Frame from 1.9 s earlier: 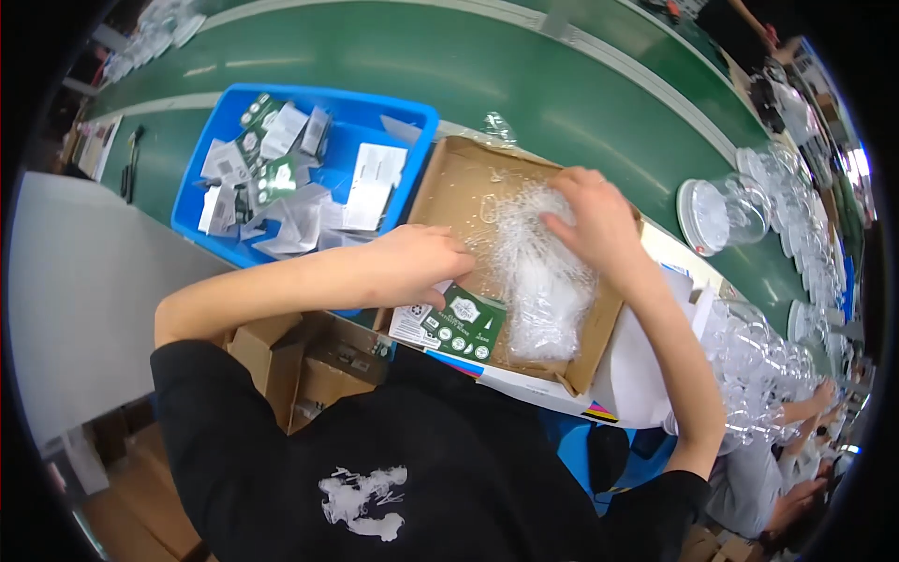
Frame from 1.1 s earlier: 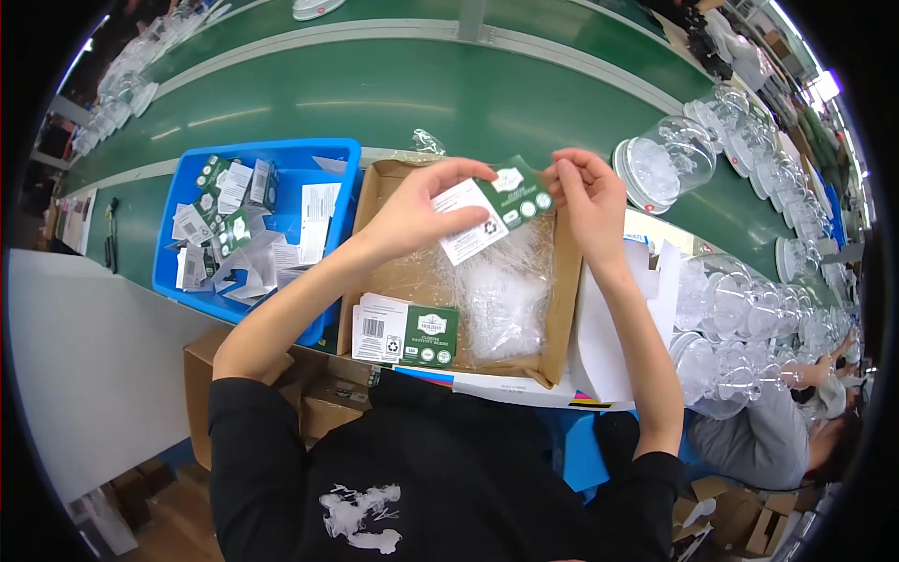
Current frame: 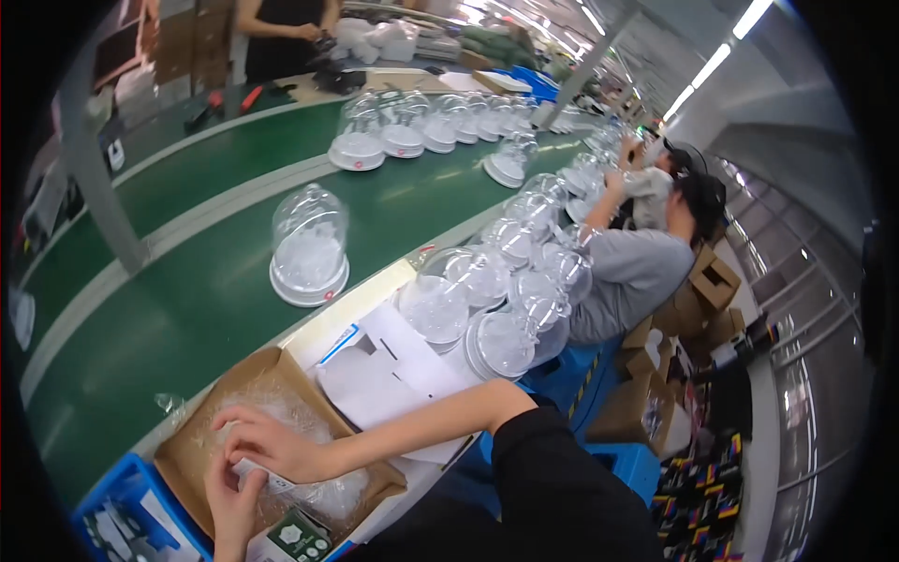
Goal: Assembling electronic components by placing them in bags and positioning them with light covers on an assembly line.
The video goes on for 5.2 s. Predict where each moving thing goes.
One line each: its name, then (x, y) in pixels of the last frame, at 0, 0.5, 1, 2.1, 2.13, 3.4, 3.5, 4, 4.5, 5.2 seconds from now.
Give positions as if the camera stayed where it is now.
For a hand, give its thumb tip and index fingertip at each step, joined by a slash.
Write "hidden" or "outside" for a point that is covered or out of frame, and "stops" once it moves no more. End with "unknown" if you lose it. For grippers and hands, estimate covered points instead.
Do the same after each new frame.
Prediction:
green and white folded hang tag: (263, 475) (218, 458) (237, 484) (234, 490) (235, 490) (241, 476) (238, 481) (234, 477) (237, 477) (227, 456)
left hand: (260, 475)/(238, 438) (204, 441)/(198, 430) (216, 449)/(219, 446) (209, 443)/(200, 429) (208, 442)/(200, 428) (218, 428)/(227, 432) (212, 432)/(222, 438) (208, 424)/(220, 426) (213, 427)/(217, 426) (214, 434)/(199, 425)
right hand: (236, 453)/(238, 452) (222, 389)/(230, 404) (217, 410)/(232, 421) (223, 408)/(235, 419) (223, 407)/(235, 419) (239, 428)/(236, 423) (244, 443)/(239, 439) (240, 438)/(241, 442) (242, 442)/(243, 450) (242, 426)/(234, 426)

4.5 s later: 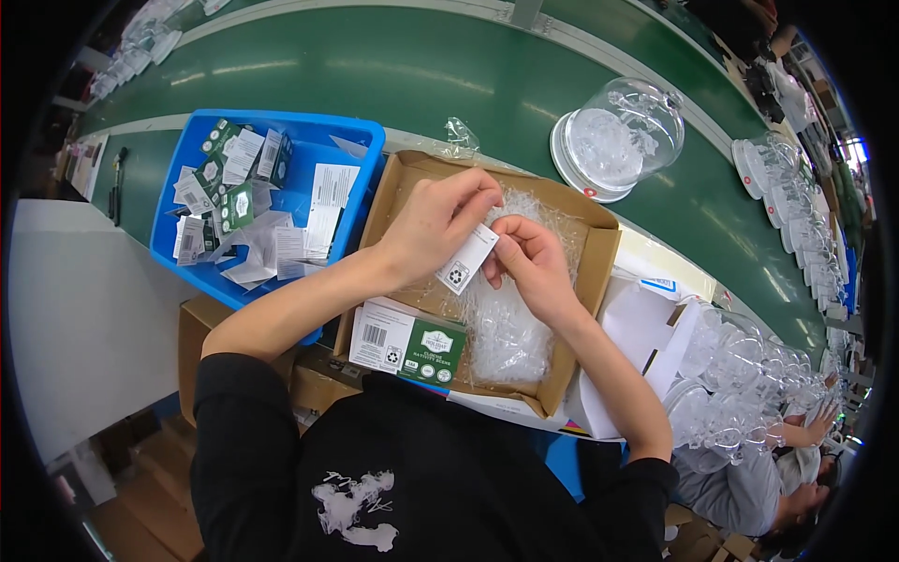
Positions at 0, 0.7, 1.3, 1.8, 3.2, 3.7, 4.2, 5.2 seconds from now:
green and white folded hang tag: (468, 259) (487, 236) (485, 226) (507, 213) (456, 217) (461, 224) (466, 224) (471, 213)
thin clear plastic tag fastener: hidden (509, 210) (510, 214) (515, 213) (506, 224) stops
left hand: (491, 199)/(491, 202) (490, 206)/(494, 186) (498, 229)/(500, 214) (491, 233)/(482, 228) (495, 225)/(501, 186) (494, 228)/(504, 187) (496, 231)/(505, 185) (500, 228)/(495, 191)
right hand: (497, 237)/(486, 242) (509, 226)/(498, 217) (522, 223)/(517, 205) (543, 208)/(538, 193) (517, 227)/(506, 225) (512, 229)/(505, 225) (512, 233)/(508, 223) (517, 232)/(517, 221)

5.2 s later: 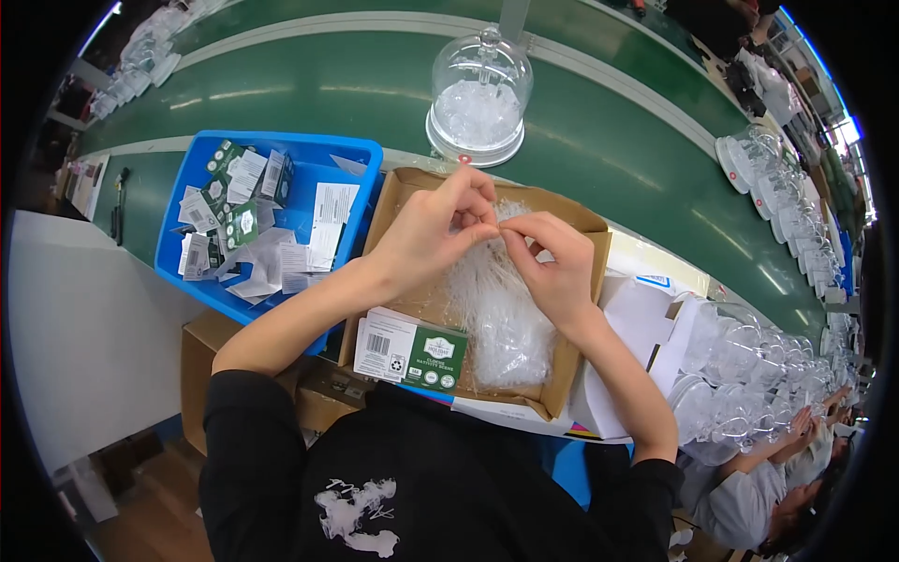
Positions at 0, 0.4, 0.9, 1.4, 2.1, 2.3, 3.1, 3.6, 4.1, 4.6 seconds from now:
green and white folded hang tag: (464, 221) (487, 267) (494, 136) (433, 55) (422, 59) (429, 66) (370, 64) hidden hidden hidden
clear dome light with white base: (479, 100) (479, 100) (479, 100) (479, 100) (479, 100) (479, 100) (407, 87) outside outside outside
thin clear plastic tag fastener: (499, 226) (509, 193) (477, 70) (460, 19) (451, 29) (457, 21) hidden hidden hidden hidden
left hand: (492, 233)/(485, 198) (491, 239)/(493, 171) (447, 112)/(453, 98) (417, 34)/(430, 16) (417, 31)/(425, 16) (442, 30)/(448, 24) (410, 26)/(406, 20) outside outside (413, 169)/(422, 154)
right hand: (508, 236)/(508, 225) (526, 191)/(518, 188) (502, 60)/(496, 65) (482, 16)/(484, 20) (468, 32)/(474, 35) (462, 27)/(466, 28) (520, 70)/(531, 47) (555, 155)/(574, 101) (545, 151)/(565, 99) (547, 118)/(554, 99)

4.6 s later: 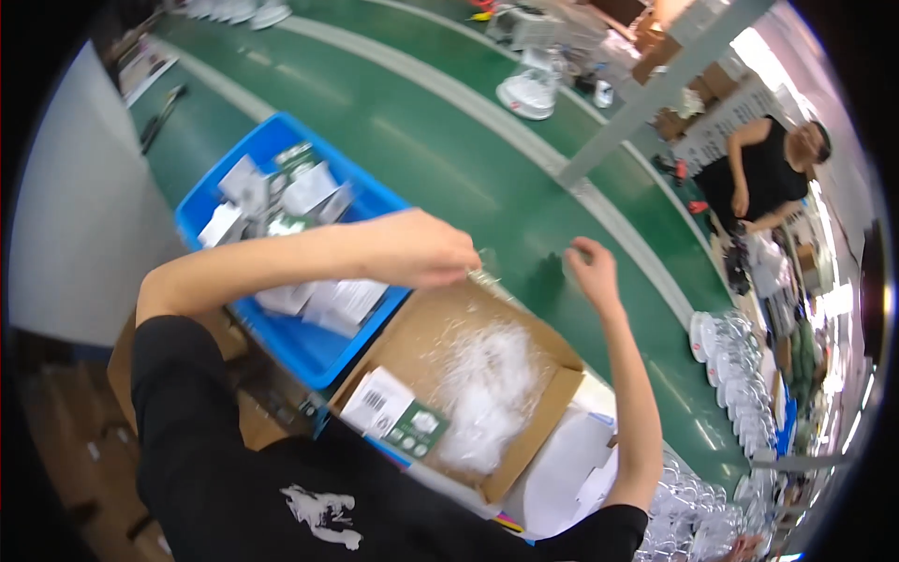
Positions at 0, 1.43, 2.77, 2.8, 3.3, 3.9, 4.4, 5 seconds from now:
green and white folded hang tag: (395, 416) (398, 415) (540, 335) (551, 329) (579, 315) (562, 313) (547, 331) (561, 306)
thin clear plastic tag fastener: hidden hidden hidden hidden hidden (563, 356) (543, 342) (569, 339)
left hand: (456, 277)/(467, 267) (410, 402)/(412, 379) (533, 294)/(539, 289) (549, 286)/(552, 283) (561, 283)/(575, 268) (570, 296)/(573, 285) (559, 336)/(563, 326) (562, 301)/(563, 294)
right hand: (561, 261)/(572, 245) (506, 341)/(506, 336) (567, 338)/(560, 342) (579, 337)/(569, 341) (517, 359)/(516, 355) (569, 357)/(559, 362) (543, 348)/(539, 345) (581, 347)/(574, 339)

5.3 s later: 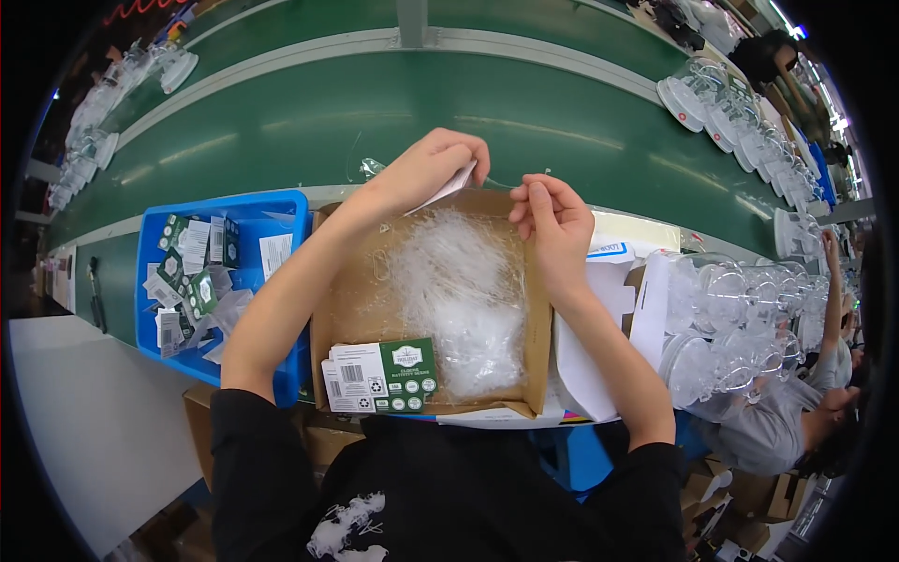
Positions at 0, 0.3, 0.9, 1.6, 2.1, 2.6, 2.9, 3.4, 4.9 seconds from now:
green and white folded hang tag: (447, 187) (453, 202) (438, 221) (445, 218) (441, 228) (443, 226) (446, 228) (448, 227) (487, 199)
thin clear plastic tag fastener: (504, 184) (522, 180) (494, 194) (470, 189) (471, 191) (497, 180) (504, 181) (505, 178) (511, 165)
left hand: (464, 158)/(481, 172) (511, 172)/(491, 197) (493, 194)/(476, 211) (481, 150)/(488, 196) (473, 165)/(479, 200) (473, 163)/(479, 201) (477, 164)/(483, 202) (478, 166)/(482, 203) (491, 160)/(501, 169)
right hand: (534, 183)/(520, 180) (550, 176)/(537, 170) (503, 197)/(496, 191) (477, 198)/(479, 191) (474, 203)/(475, 196) (470, 205)/(477, 201) (472, 203)/(479, 199) (477, 204)/(483, 197) (514, 171)/(514, 167)

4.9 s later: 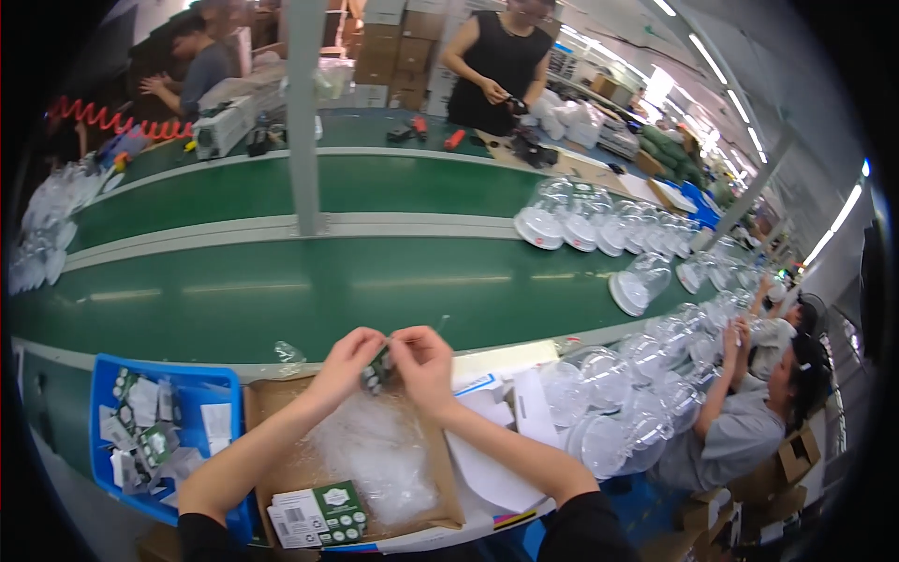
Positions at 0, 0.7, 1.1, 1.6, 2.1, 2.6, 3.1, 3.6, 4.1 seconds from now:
left hand: (375, 337)/(385, 343) (375, 341)/(374, 350) (379, 345)/(388, 345) (378, 342)/(377, 345) (380, 339)/(383, 341) (375, 342)/(380, 344) (379, 345)/(390, 331) (389, 343)/(389, 339) (391, 344)/(385, 324)

